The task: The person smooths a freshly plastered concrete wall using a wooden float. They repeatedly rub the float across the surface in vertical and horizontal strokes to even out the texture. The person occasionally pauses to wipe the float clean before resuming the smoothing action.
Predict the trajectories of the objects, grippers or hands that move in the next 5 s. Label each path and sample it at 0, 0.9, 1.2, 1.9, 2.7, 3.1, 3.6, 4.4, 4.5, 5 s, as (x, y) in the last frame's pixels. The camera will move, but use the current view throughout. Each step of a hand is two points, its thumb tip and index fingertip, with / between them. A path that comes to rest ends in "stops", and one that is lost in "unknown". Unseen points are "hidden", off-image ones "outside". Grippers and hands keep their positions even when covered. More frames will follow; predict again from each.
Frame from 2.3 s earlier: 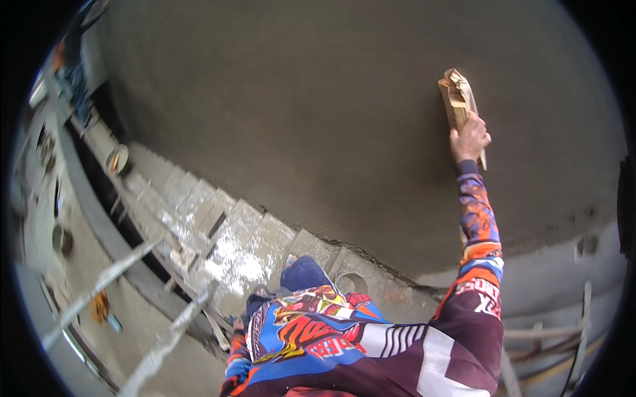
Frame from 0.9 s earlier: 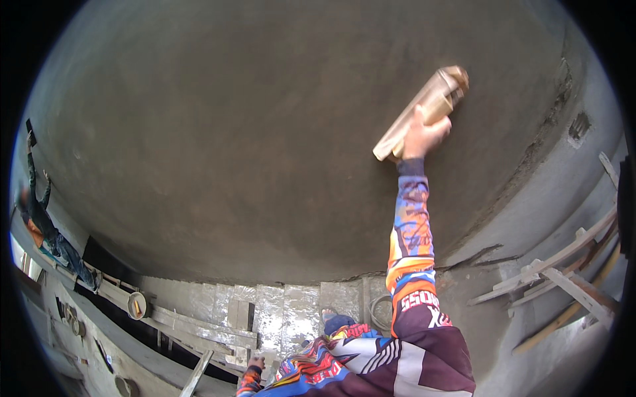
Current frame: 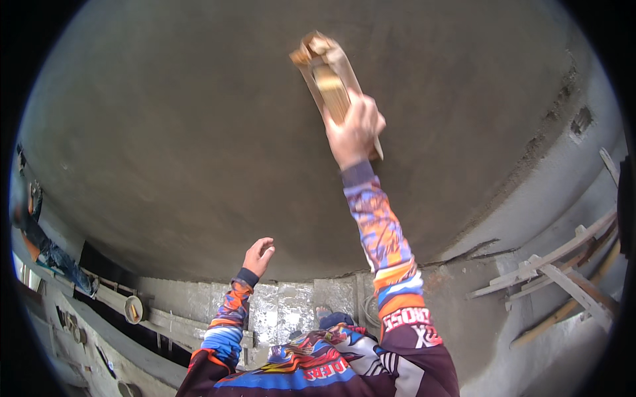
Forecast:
paper-wrapped wooden float: (338, 92) (403, 52) (328, 131) (314, 149) (432, 84) (285, 113) (242, 98) (305, 209) (336, 242) (418, 296)
left hand: (269, 251)/(267, 245) (247, 281)/(245, 278) (265, 261)/(263, 254) (302, 196)/(296, 194) (340, 189)/(337, 179) (279, 207)/(276, 197) (268, 246)/(269, 242) (239, 307)/(242, 306) (240, 331)/(244, 333) (264, 324)/(264, 327)
right hand: (336, 107)/(364, 90) (385, 56)/(414, 57) (333, 145)/(333, 121) (316, 172)/(318, 144) (422, 81)/(451, 80) (288, 116)/(283, 93) (238, 104)/(231, 87) (313, 225)/(307, 206) (341, 257)/(340, 237) (411, 299)/(431, 293)

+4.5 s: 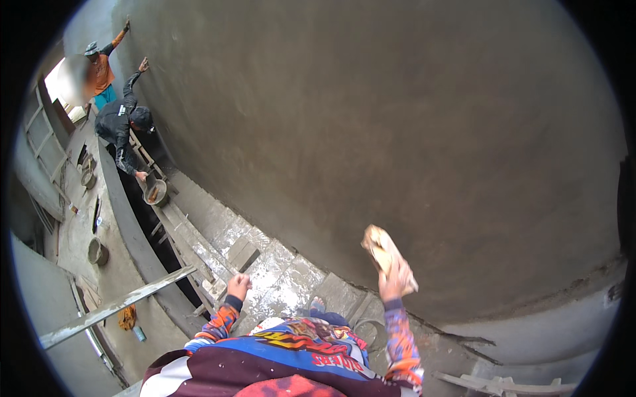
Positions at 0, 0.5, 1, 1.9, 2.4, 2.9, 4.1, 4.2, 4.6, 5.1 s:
paper-wrapped wooden float: (389, 258) (415, 346) (398, 294) (432, 259) (452, 247) (448, 258) (431, 245) (426, 249) (452, 229) (427, 213)
left hand: (249, 276)/(251, 279) (269, 282)/(267, 284) (250, 302)/(249, 303) (256, 277)/(257, 278) (262, 273)/(263, 272) (261, 292)/(262, 293) (270, 295)/(273, 298) (269, 293)/(272, 296) (261, 276)/(262, 279) (264, 271)/(264, 273)
right hand: (383, 272)/(396, 256) (409, 344)/(425, 350) (404, 293)/(407, 304) (441, 255)/(437, 265) (450, 240)/(452, 253) (447, 248)/(456, 269) (427, 238)/(438, 252) (424, 243)/(433, 257) (445, 227)/(451, 239) (422, 210)/(431, 226)

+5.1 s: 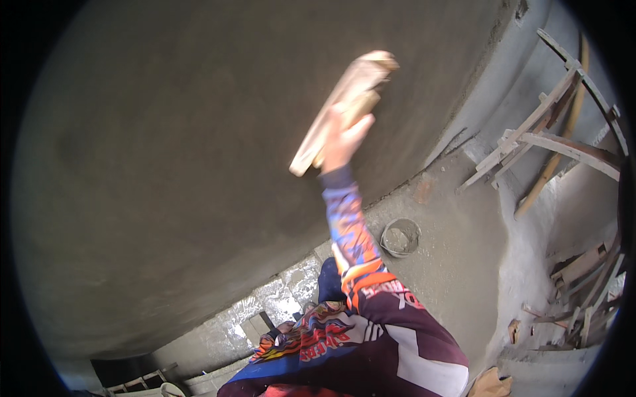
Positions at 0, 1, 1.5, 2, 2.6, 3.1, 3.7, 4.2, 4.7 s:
paper-wrapped wooden float: (343, 110) (335, 148) (355, 109) (333, 112) (367, 105) (364, 107) (313, 85) (277, 115) (264, 155)
left hand: (299, 326)/(300, 326) (296, 318)/(297, 319) (292, 318)/(292, 319) (292, 316)/(291, 317) (286, 313)/(284, 315) (293, 299)/(292, 304) (304, 287)/(304, 290) (290, 266)/(292, 268) (273, 268)/(276, 269)
right hand: (338, 114)/(358, 116) (332, 136)/(349, 137) (349, 101)/(364, 107) (331, 109)/(353, 110) (363, 93)/(378, 97) (357, 96)/(373, 102) (304, 97)/(339, 86) (276, 128)/(308, 108) (267, 170)/(284, 152)

